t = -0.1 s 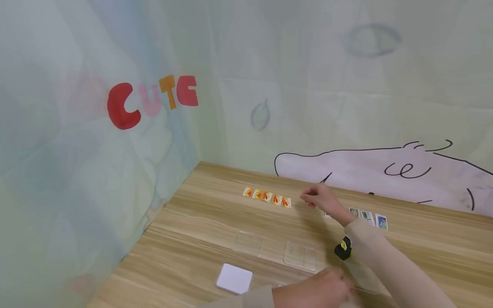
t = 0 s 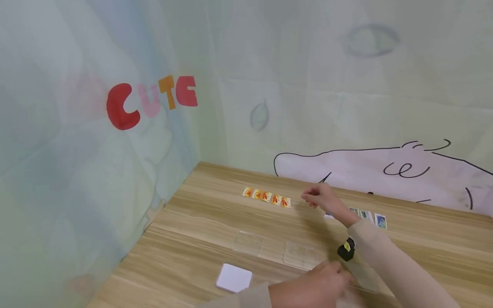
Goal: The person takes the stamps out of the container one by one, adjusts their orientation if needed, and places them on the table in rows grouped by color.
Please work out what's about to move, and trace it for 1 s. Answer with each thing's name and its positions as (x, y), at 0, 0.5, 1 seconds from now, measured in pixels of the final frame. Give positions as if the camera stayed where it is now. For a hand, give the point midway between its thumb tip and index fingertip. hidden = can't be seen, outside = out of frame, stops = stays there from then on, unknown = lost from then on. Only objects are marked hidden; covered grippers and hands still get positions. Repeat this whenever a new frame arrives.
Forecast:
left hand: (341, 294) (333, 265) (306, 238)
right hand: (293, 195) (307, 196) (325, 202)

